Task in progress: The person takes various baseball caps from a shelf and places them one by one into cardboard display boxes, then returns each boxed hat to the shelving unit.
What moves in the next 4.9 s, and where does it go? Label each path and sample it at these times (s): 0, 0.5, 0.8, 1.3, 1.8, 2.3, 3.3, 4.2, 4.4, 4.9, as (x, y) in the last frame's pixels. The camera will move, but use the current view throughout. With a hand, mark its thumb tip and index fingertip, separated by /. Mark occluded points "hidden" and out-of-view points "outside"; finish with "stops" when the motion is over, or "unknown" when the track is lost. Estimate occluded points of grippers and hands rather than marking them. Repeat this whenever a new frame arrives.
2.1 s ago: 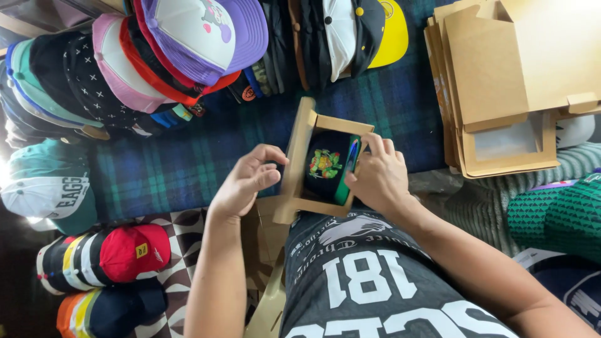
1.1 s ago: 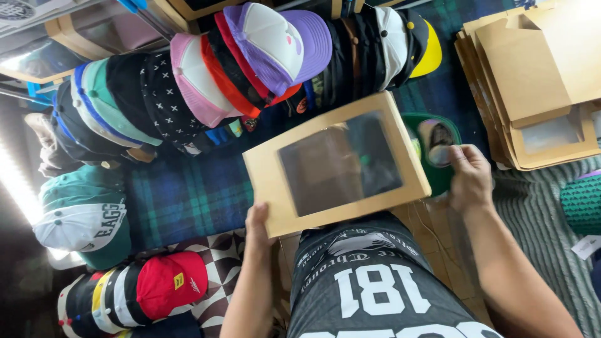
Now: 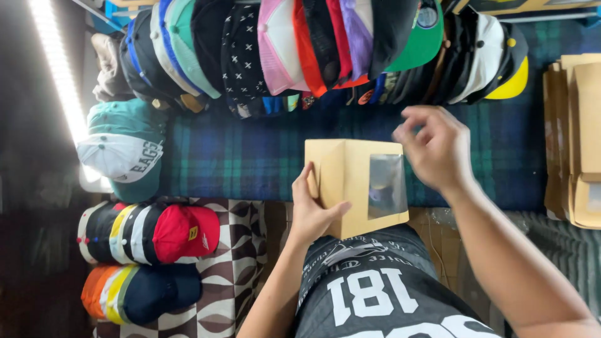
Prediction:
cardboard window box: (357, 188) (470, 166) (534, 162) outside outside outside outside outside outside outside
left hand: (349, 207)/(309, 162) (418, 181)/(403, 156) (445, 181)/(435, 156) (453, 187)/(437, 151) (468, 193)/(446, 158) (435, 189)/(454, 187) (422, 204)/(410, 194) (516, 120)/(506, 75) (493, 145)/(494, 127) (585, 122)/(558, 97)
right hand: (401, 129)/(407, 109) (425, 183)/(455, 147) (448, 183)/(493, 149) (459, 182)/(500, 158) (476, 199)/(504, 167) (556, 214)/(569, 156) (554, 160)/(540, 163) outside outside outside

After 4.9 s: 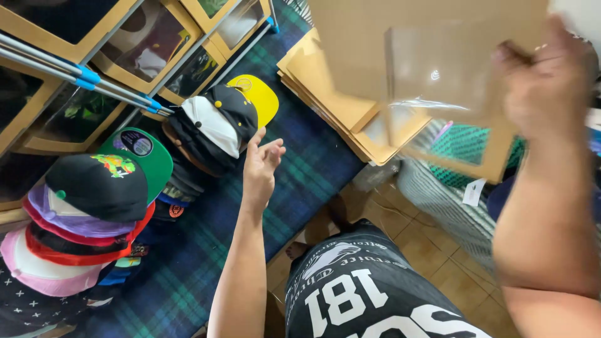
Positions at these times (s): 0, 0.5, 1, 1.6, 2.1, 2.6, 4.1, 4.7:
cardboard window box: (432, 66) (372, 71) (366, 79) stops
cardboard window box: hidden hidden hidden outside outside outside (239, 221) (242, 216)
left hand: (276, 149)/(264, 131) (295, 229)/(284, 212) (286, 245)/(272, 233) (271, 203)/(259, 184) outside unknown
right hand: (492, 50)/(510, 20) (344, 105)/(334, 80) (309, 140)/(299, 121) (281, 115)/(282, 101) unknown

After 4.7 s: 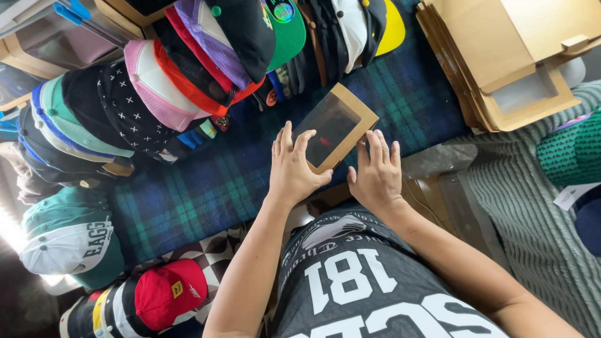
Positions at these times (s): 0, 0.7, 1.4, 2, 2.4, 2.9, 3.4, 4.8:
black cap with red logo: (329, 130) (330, 131) (349, 156) (347, 160) (390, 61) (277, 25) (279, 11) (279, 11)
cardboard window box: (332, 130) (333, 132) (345, 149) (341, 163) (270, 206) (303, 200) (334, 129) (397, 144)
left hand: (331, 173)/(312, 133) (335, 170)/(314, 132) (318, 151)/(315, 119) (283, 191)/(286, 171) (240, 239)/(238, 219) (280, 228)/(257, 210) (361, 164)/(307, 113) (408, 136)/(385, 105)
right hand: (352, 165)/(359, 141) (352, 160)/(360, 156) (360, 160)/(377, 149) (370, 139)/(377, 131) (421, 74)/(424, 59) (292, 23)/outside (359, 112)/(366, 74) (419, 118)/(429, 110)

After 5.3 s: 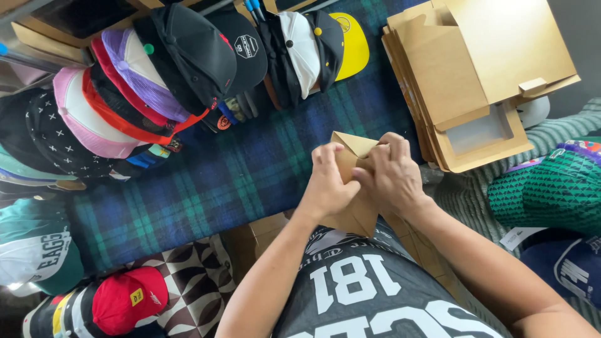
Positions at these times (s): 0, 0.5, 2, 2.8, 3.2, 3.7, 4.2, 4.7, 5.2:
cardboard window box: (351, 180) (343, 180) (303, 132) (354, 104) (377, 90) (405, 91) outside (502, 59) (478, 70)
left hand: (348, 186)/(342, 151) (324, 171)/(319, 142) (242, 125)/(218, 120) (290, 137)/(280, 128) (305, 143)/(295, 122) (324, 102)/(315, 98) (367, 111)/(351, 89) (329, 185)/(316, 166) (315, 199)/(306, 175)
right hand: (355, 172)/(378, 160) (358, 180)/(369, 164) (382, 115)/(381, 113) (408, 134)/(410, 116) (432, 123)/(436, 105) (455, 127)/(460, 107) outside (438, 104)/(439, 72) (393, 129)/(388, 118)

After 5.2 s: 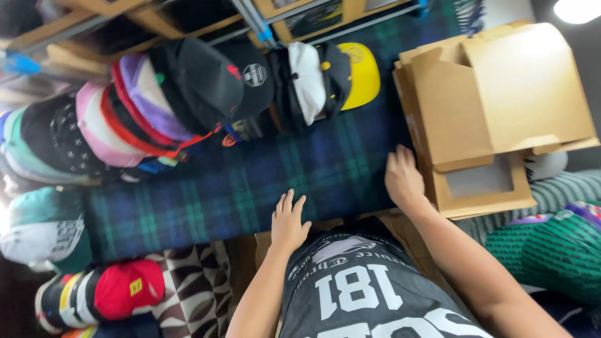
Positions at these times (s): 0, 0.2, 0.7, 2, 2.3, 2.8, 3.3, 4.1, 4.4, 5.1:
cardboard window box: hidden hidden hidden hidden hidden outside outside hidden (398, 133) (257, 189)
beige cap: hidden hidden hidden hidden hidden hidden hidden hidden (386, 156) (251, 192)
left hand: (308, 223)/(302, 199) (282, 207)/(271, 192) (240, 193)/(243, 189) (239, 190)/(238, 192) (236, 196)/(238, 195) (256, 203)/(255, 196) (358, 26)/outside unknown
right hand: (393, 164)/(389, 152) (399, 179)/(397, 169) (408, 197)/(410, 194) (400, 239)/(411, 236) (375, 209)/(381, 195) (398, 100)/(408, 83) outside unknown

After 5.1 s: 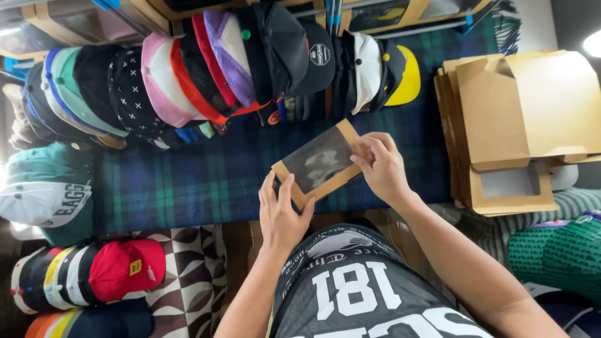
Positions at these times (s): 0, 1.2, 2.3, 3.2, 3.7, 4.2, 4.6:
cardboard window box: (321, 163) (330, 157) (381, 195) (260, 206) (285, 203) stops
beige cap: (321, 163) (329, 150) (371, 190) (394, 108) (177, 197) outside outside
left hand: (312, 196)/(290, 176) (329, 190)/(310, 159) (314, 178)/(308, 178) (221, 230)/(219, 225) (128, 248)/(143, 217) outside outside
right hand: (352, 157)/(359, 141) (351, 187)/(353, 187) (374, 196)/(388, 186) (435, 112)/(433, 109) (226, 173)/(227, 170) (214, 189)/(215, 176) (237, 193)/(240, 183)

